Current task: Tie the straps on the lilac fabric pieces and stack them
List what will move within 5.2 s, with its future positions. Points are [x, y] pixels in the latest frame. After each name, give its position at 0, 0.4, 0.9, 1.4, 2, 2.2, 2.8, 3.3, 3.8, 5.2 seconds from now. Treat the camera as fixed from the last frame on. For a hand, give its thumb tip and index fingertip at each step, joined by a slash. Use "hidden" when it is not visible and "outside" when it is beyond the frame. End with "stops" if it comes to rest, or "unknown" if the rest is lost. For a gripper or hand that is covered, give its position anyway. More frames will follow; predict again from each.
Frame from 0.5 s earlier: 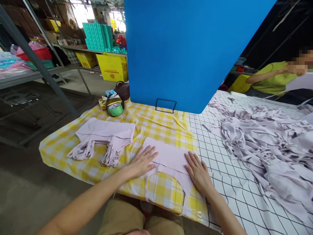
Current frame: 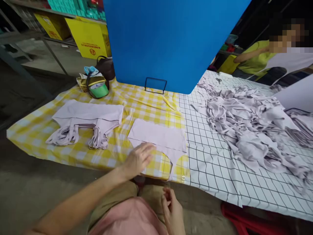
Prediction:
left hand: [150, 158]/[155, 152] [138, 192]/[148, 181] [146, 191]/[148, 194] [142, 188]/[147, 194] [148, 188]/[147, 191] [147, 185]/[148, 189] [146, 185]/[145, 192] [140, 194]/[139, 203] [152, 180]/[157, 184] [186, 184]/[191, 169]

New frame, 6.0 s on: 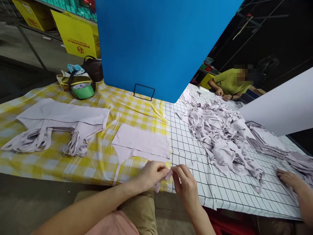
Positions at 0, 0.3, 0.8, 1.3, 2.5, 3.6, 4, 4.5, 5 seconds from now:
left hand: [168, 167]/[167, 175] [151, 155]/[153, 155] [153, 150]/[153, 151] [154, 150]/[153, 151] [154, 151]/[153, 151] [148, 151]/[154, 153] [138, 150]/[150, 145] [125, 167]/[132, 154] [122, 160]/[133, 153]
right hand: [175, 171]/[170, 172] [164, 160]/[161, 161] [159, 152]/[158, 154] [158, 150]/[156, 152] [157, 150]/[155, 152] [155, 161]/[157, 156] [150, 210]/[149, 204] [114, 207]/[111, 215] [137, 225]/[133, 208]

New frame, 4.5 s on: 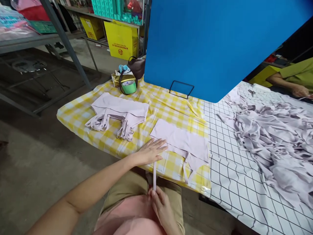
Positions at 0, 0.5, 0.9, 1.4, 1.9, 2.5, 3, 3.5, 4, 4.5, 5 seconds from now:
left hand: [161, 158]/[168, 149] [159, 152]/[169, 147] [175, 167]/[175, 166] [168, 160]/[167, 164] [168, 155]/[166, 157] [166, 143]/[166, 144] [167, 140]/[167, 141] stops
right hand: [152, 190]/[147, 195] [184, 212]/[177, 196] [174, 165]/[170, 169] [171, 164]/[170, 174] [170, 157]/[168, 152] [174, 142]/[171, 145] [172, 141]/[171, 146] [175, 143]/[171, 145] [175, 142]/[172, 145] [174, 141]/[171, 143] [172, 139]/[169, 141]

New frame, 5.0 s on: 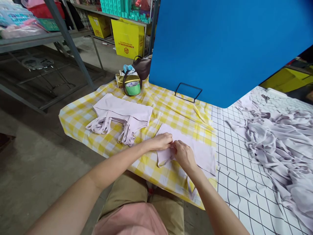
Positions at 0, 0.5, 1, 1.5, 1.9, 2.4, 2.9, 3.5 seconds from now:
lilac strappy top: [186, 148] [187, 151] [186, 151] [185, 151] [183, 151] [196, 141] [180, 161] [186, 168]
left hand: [170, 145]/[170, 147] [166, 146]/[170, 149] [170, 145]/[174, 147] [184, 154]/[192, 149] [164, 128]/[161, 125] [172, 117]/[170, 117] [144, 150]/[157, 154] unknown
right hand: [176, 147]/[173, 149] [164, 180]/[159, 180] [178, 199]/[183, 188] [203, 205]/[204, 198] [212, 152]/[215, 156] [232, 147]/[231, 150] [216, 189]/[212, 189] [237, 186]/[229, 181]

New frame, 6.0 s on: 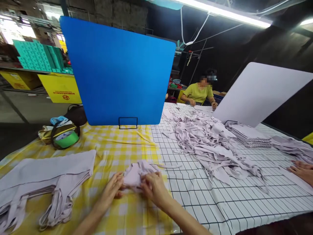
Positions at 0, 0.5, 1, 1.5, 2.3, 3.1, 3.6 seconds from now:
lilac strappy top: [137, 175] [138, 177] [137, 202] [142, 205] [133, 218] [134, 211] [136, 203]
left hand: [123, 178]/[122, 174] [125, 186]/[127, 184] [111, 210]/[118, 214] [125, 227]/[121, 223] [115, 226]/[117, 223] [98, 221]/[103, 214] [109, 201]/[107, 205]
right hand: [146, 180]/[144, 179] [148, 175]/[147, 177] [155, 188]/[152, 188] [158, 205]/[164, 216] [149, 181]/[151, 184] [162, 200]/[163, 205] [158, 177]/[157, 177]

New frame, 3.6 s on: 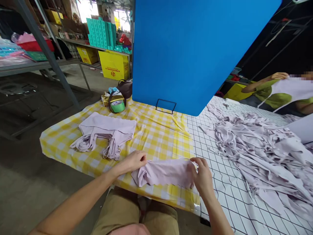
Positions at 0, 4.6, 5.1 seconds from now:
lilac strappy top: [165, 174] hidden [193, 225]
left hand: [144, 162]/[142, 164] [140, 184]/[149, 181] [177, 217]/[183, 216]

